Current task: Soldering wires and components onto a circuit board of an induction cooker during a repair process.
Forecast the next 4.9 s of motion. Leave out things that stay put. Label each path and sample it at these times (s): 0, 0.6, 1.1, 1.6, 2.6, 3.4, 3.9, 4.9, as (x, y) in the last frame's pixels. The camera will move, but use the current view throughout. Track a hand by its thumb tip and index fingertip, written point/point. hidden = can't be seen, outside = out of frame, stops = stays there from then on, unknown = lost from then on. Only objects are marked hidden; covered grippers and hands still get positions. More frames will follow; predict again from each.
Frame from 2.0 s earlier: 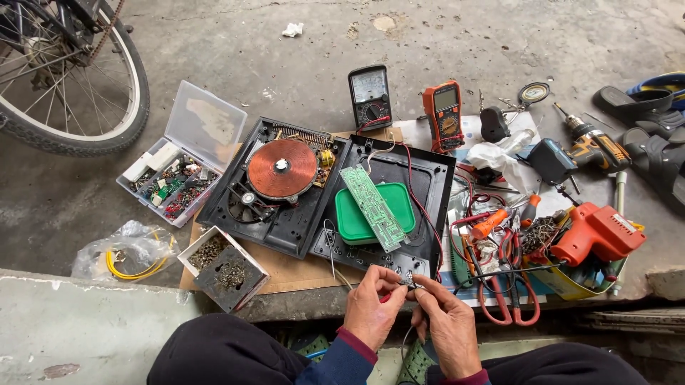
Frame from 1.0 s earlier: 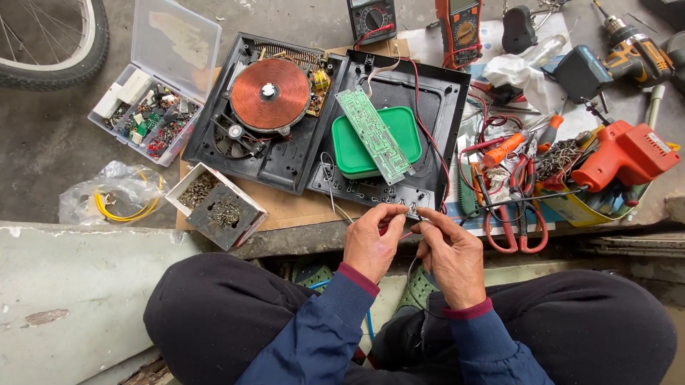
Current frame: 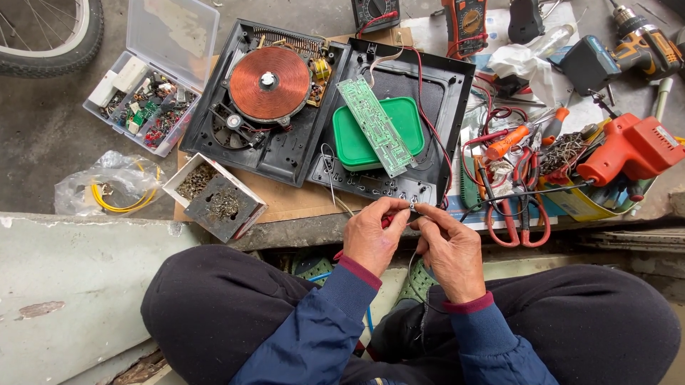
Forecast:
red multimeter probe: (384, 222) (368, 232) (369, 234) (365, 231) (314, 241) (315, 246) stops
tiny black push-button switch: (413, 211) (410, 210) (409, 210) (405, 209) (370, 198) (371, 202) stops
left hand: (405, 217)/(406, 209) (400, 216)/(401, 212) (398, 218)/(400, 215) (395, 216)/(397, 212) (362, 203)/(365, 200) stops
right hand: (423, 221)/(417, 208) (421, 224)/(414, 208) (419, 225)/(413, 210) (415, 224)/(408, 208) (381, 209)/(372, 196) (382, 212)/(375, 200) stops

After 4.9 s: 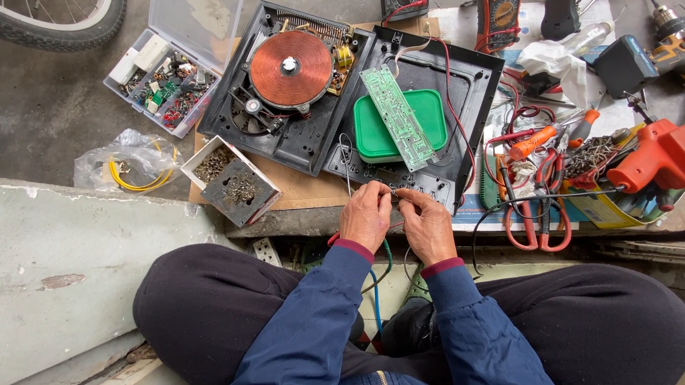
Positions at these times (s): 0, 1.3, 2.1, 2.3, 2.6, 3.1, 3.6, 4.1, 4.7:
red multimeter probe: (335, 237) hidden (380, 226) (383, 225) (387, 224) (382, 220) hidden hidden hidden
left hand: (386, 198)/(387, 195) (393, 188)/(394, 184) (391, 188)/(392, 186) (389, 186)/(393, 183) (388, 184)/(395, 181) (390, 183)/(392, 180) (396, 186)/(393, 184) stops
right hand: (405, 205)/(397, 194) (418, 200)/(411, 190) (411, 200)/(405, 187) stops

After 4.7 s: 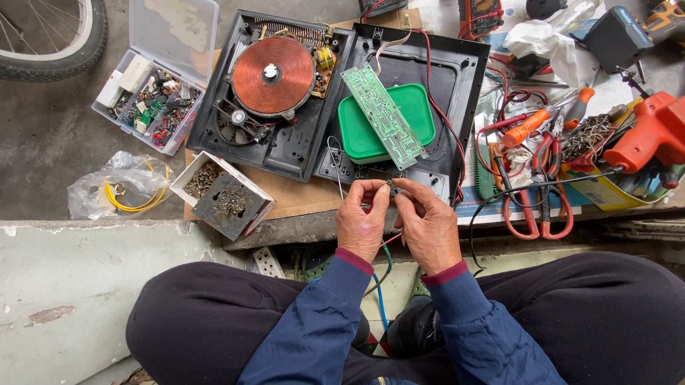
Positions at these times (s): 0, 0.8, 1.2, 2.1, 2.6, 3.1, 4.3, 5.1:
left hand: (387, 190)/(385, 189) (390, 194)/(388, 193) (389, 192)/(389, 190) (388, 195)/(390, 190) (386, 196)/(390, 192) (388, 198)/(390, 193) (393, 207)/(393, 200) (393, 204)/(395, 201)
right hand: (401, 198)/(396, 182) (401, 196)/(394, 184) (402, 193)/(394, 184) (406, 194)/(398, 185) (405, 196)/(399, 185) (403, 193)/(400, 186) (407, 200)/(404, 195) (406, 196)/(406, 190)

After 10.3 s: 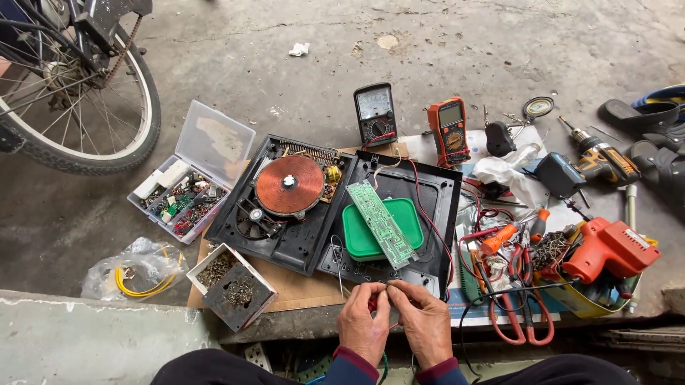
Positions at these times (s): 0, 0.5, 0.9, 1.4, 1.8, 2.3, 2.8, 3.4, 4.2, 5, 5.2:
red multimeter probe: (372, 304) (373, 303) (372, 302) (371, 302) (372, 304) (373, 302) (367, 296) hidden hidden (304, 314) (304, 314)
black multimeter probe: hidden hidden hidden hidden hidden hidden hidden (386, 288) (389, 292) (391, 318) (392, 316)
tiny black push-button switch: (386, 284) (385, 284) (386, 283) (385, 282) (385, 285) (386, 284) (385, 279) (371, 255) (374, 263) (373, 276) (376, 277)
left hand: (383, 298)/(384, 293) (383, 297)/(383, 293) (382, 297)/(383, 293) (383, 296)/(383, 293) (383, 297)/(383, 294) (383, 297)/(383, 293) (378, 291)/(380, 288) (369, 264)/(370, 261) (373, 271)/(372, 265) (374, 287)/(369, 277) (378, 284)/(374, 279)
right hand: (391, 294)/(391, 284) (390, 293)/(390, 284) (391, 293)/(390, 284) (390, 292)/(392, 283) (390, 293)/(391, 284) (390, 292)/(391, 284) (393, 286)/(390, 276) (377, 258)/(375, 250) (379, 263)/(379, 259) (377, 279)/(379, 273) (381, 283)/(383, 278)

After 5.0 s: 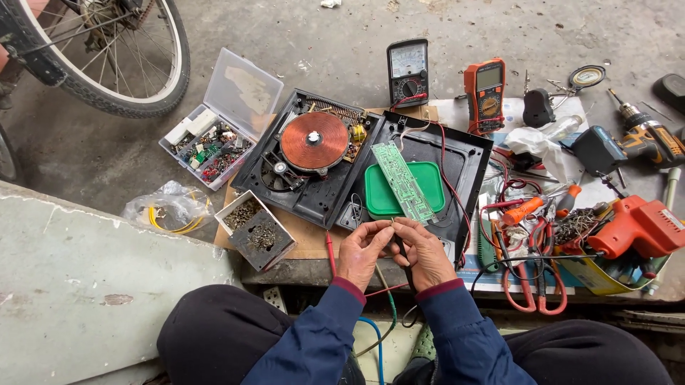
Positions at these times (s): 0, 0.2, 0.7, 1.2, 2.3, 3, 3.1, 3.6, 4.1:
long green and brown circuit board: (401, 182) (401, 182) (401, 182) (391, 174) (404, 234) (394, 251) stops
black multimeter probe: (406, 262) (407, 260) (451, 203) hidden hidden hidden hidden hidden hidden
tiny black push-button switch: (392, 222) (395, 224) hidden hidden hidden (373, 234) (372, 234) (374, 234) (377, 237)
left hand: (392, 232)/(388, 224) (396, 230)/(392, 226) (381, 219)/(379, 218) (363, 220)/(363, 218) (377, 238)/(373, 226) (360, 239)/(368, 228) (361, 239)/(369, 228) (365, 244)/(371, 228) (369, 244)/(372, 233)
right hand: (396, 225)/(398, 220) (399, 229)/(401, 225) (441, 202)/(452, 191) (389, 195)/(413, 175) (435, 238)/(411, 227) (420, 254)/(403, 245) (420, 255)/(402, 246) (418, 259)/(400, 248) (413, 257)/(395, 246)

